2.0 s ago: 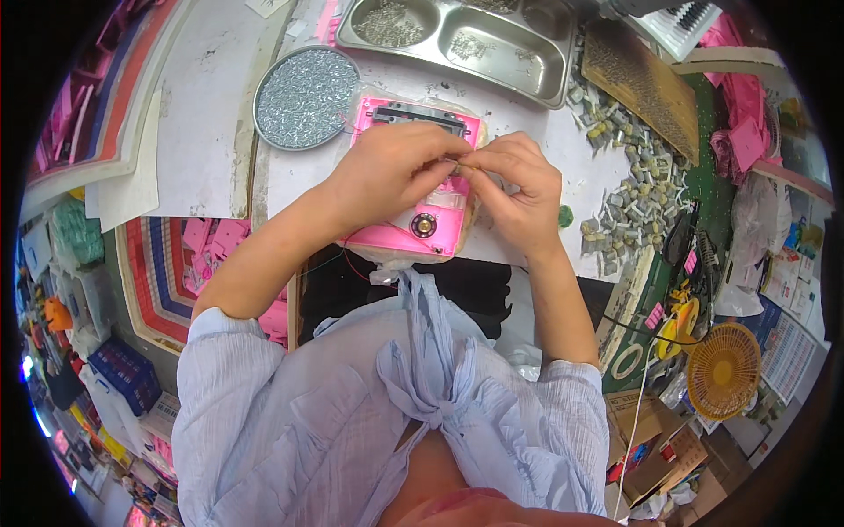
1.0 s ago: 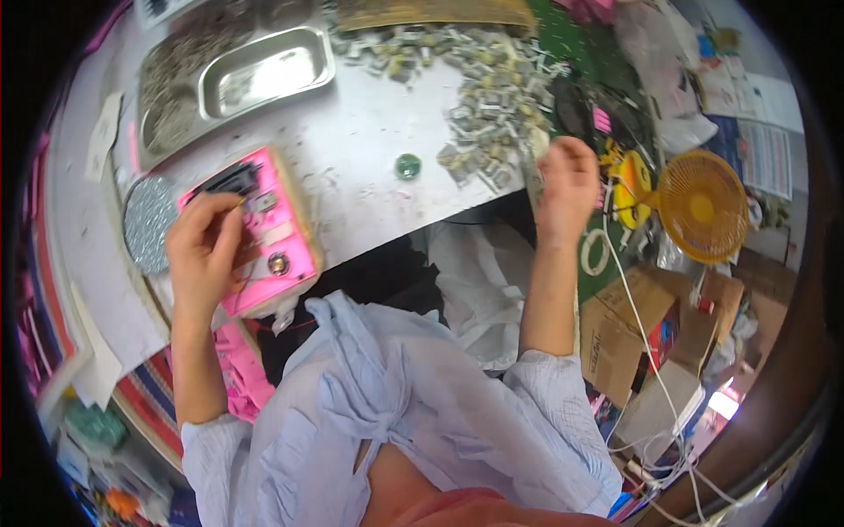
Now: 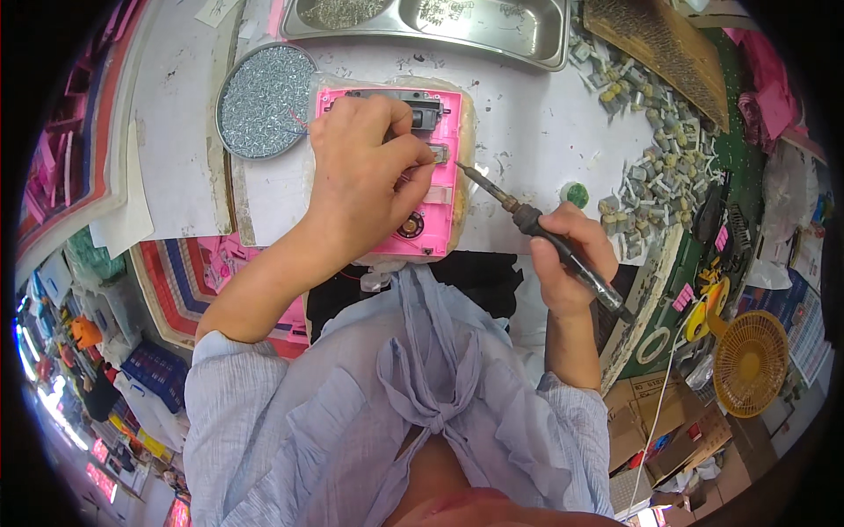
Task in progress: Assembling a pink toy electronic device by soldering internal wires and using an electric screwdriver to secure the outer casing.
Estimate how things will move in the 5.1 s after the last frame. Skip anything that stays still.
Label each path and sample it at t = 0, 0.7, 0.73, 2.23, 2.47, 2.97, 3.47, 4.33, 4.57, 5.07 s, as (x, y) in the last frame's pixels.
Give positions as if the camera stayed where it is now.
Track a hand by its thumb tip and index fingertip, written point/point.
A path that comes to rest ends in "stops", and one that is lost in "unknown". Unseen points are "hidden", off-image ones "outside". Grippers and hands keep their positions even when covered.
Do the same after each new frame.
black soldering iron: (547, 237) (537, 229) (537, 231) (579, 199) (567, 192) (575, 198) (593, 218) (378, 78) (360, 88) (348, 118)
left hand: (420, 170)/(420, 160) (420, 171)/(423, 158) (420, 171)/(423, 158) (423, 159)/(429, 147) (420, 161)/(429, 147) (421, 161)/(431, 147) (387, 157)/(388, 116) (381, 133)/(381, 124) (378, 136)/(379, 128) (385, 144)/(383, 136)
right hand: (527, 239)/(544, 220) (510, 238)/(527, 218) (509, 239)/(526, 219) (508, 234)/(529, 217) (509, 231)/(524, 212) (515, 232)/(535, 213) (541, 235)/(566, 216) (391, 121)/(407, 37) (399, 125)/(404, 52) (401, 136)/(391, 77)

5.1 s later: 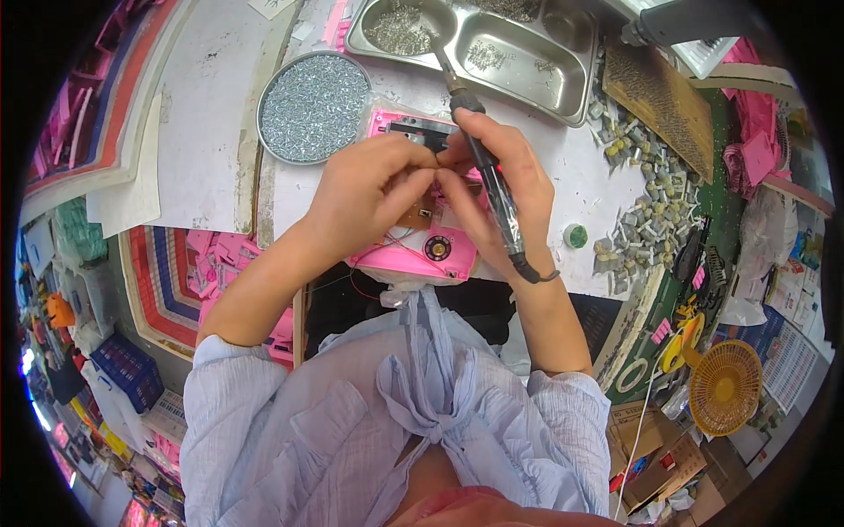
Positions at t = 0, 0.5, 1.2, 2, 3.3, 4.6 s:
black soldering iron: (480, 152) (476, 189) (523, 249) (512, 246) (511, 241) (583, 263)
left hand: (429, 173)/(427, 165) (424, 169)/(417, 160) (419, 170)/(412, 163) (417, 167)/(410, 161) (424, 169)/(414, 164) (437, 213)/(442, 195)
right hand: (448, 168)/(460, 115) (461, 200)/(467, 165) (502, 247)/(519, 223) (492, 239)/(500, 224) (488, 231)/(496, 214) (566, 260)/(585, 243)

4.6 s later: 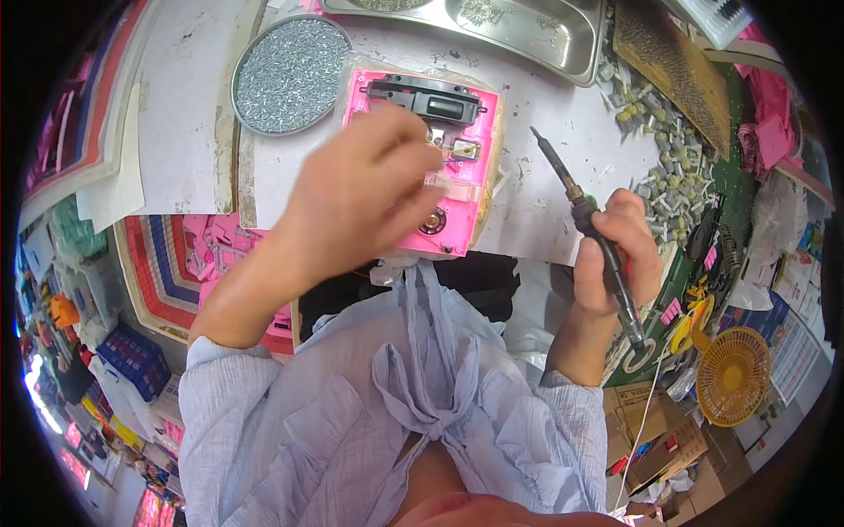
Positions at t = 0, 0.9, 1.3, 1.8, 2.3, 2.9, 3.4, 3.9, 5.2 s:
black soldering iron: (596, 237) (601, 241) (591, 244) (552, 279) (531, 270) (545, 273) (543, 275) (535, 269) (732, 304)
brown circuit board with wires: hidden (373, 129) (373, 129) (373, 129) (373, 129) (373, 129) (373, 129) (373, 129) (399, 133)
left hand: (428, 179)/(433, 159) (432, 175)/(441, 166) (437, 173)/(439, 164) (424, 195)/(427, 185) (419, 196)/(424, 184) (421, 198)/(425, 184) (424, 204)/(427, 196) (422, 203)/(425, 195) (383, 198)/(412, 183)
right hand: (576, 234)/(598, 215) (577, 253)/(605, 218) (566, 252)/(592, 218) (531, 277)/(540, 255) (508, 267)/(511, 246) (526, 272)/(532, 250) (522, 274)/(528, 252) (512, 268)/(516, 244) (733, 287)/(729, 290)

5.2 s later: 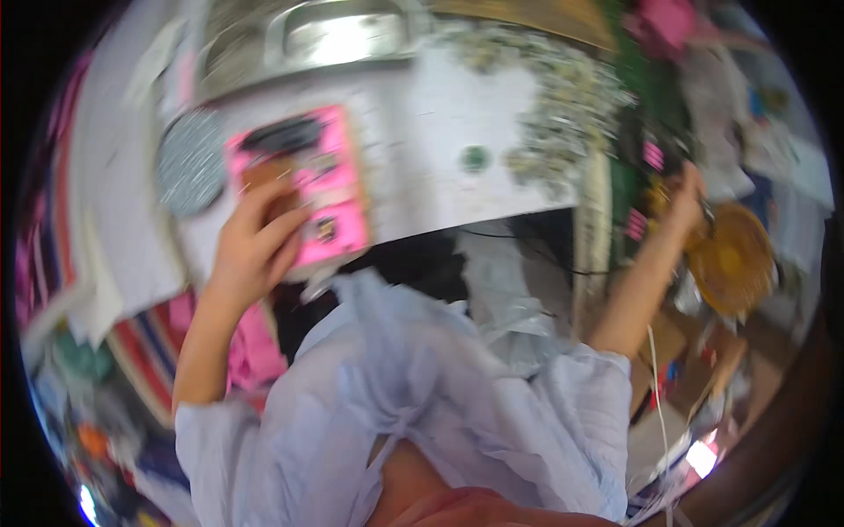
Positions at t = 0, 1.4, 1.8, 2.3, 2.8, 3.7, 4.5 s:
black soldering iron: (694, 184) (672, 157) (672, 157) (672, 157) (672, 157) (672, 157) hidden
red checkered cloth: hidden hidden hidden hidden (626, 20) (649, 59) (624, 66)
brown circuit board with wires: (268, 177) hidden hidden (274, 234) hidden hidden hidden
left hand: (292, 232)/(304, 210) (316, 185)/(318, 161) (315, 181)/(312, 165) (315, 153)/(305, 141) (303, 176)/(295, 159) stops
right hand: (688, 168)/(686, 173) (344, 158)/(368, 156) (349, 159)/(369, 151) (353, 154)/(382, 147) (626, 27)/(630, 21) (610, 9)/(652, 21) (672, 64)/(680, 64)

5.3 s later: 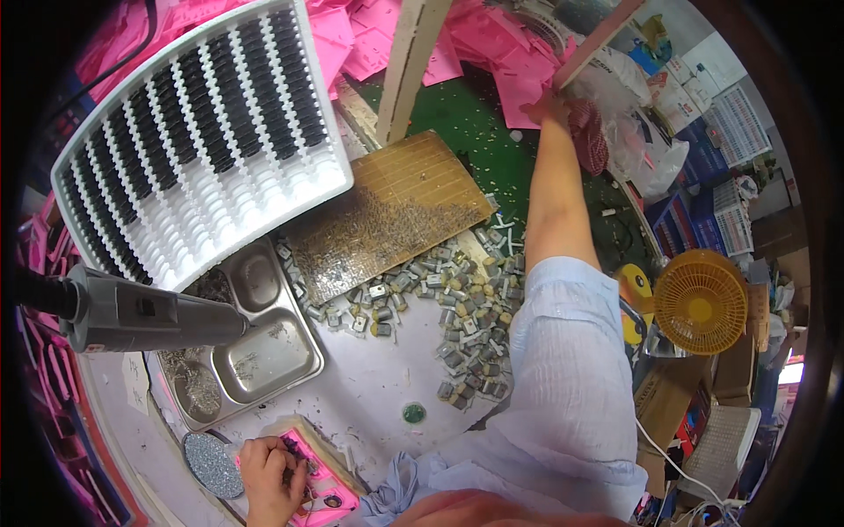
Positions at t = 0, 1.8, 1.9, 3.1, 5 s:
pink plastic back cover: (524, 95) outside (296, 524) (291, 495) (296, 483)
left hand: (303, 467)/(288, 466) (325, 493)/(303, 473) (332, 491)/(310, 472) (298, 497)/(253, 467) (304, 512)/(284, 492)
right hand: (523, 106)/(555, 89) (407, 415)/(396, 360) (417, 412)/(406, 358) (356, 484)/(338, 443) (352, 491)/(316, 463)

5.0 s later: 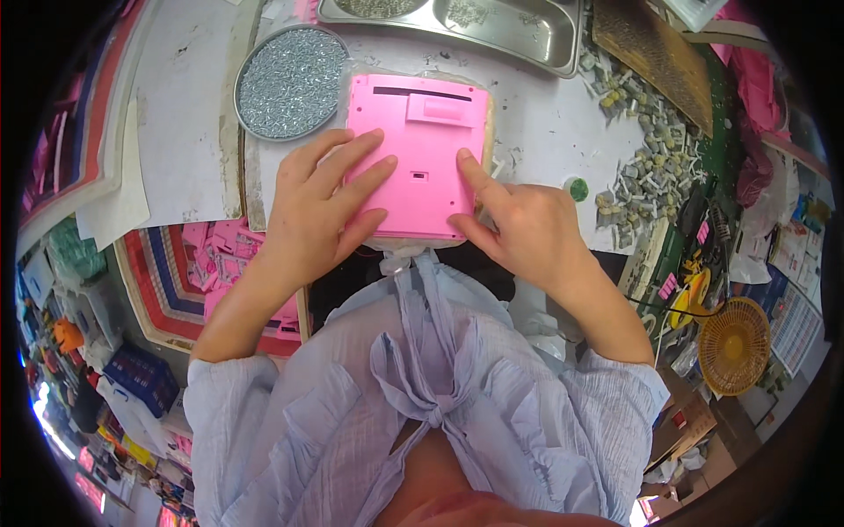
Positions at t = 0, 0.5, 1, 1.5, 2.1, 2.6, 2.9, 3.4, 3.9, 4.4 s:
left hand: (365, 210)/(386, 157) (371, 246)/(396, 199) (375, 233)/(397, 203) (282, 101)/(276, 90) (271, 81)/(265, 89) (359, 115)/(349, 111) (332, 100)/(306, 102) (286, 91)/(271, 90) (289, 93)/(280, 88) (332, 113)/(330, 102)
right hand: (459, 217)/(459, 152) (459, 238)/(453, 156) (447, 249)/(427, 190) (370, 73)/(348, 50) (284, 39)/(292, 34) (478, 83)/(488, 80) (480, 103)/(486, 93) (495, 125)/(504, 117) (483, 173)/(482, 161) (460, 177)/(461, 161)

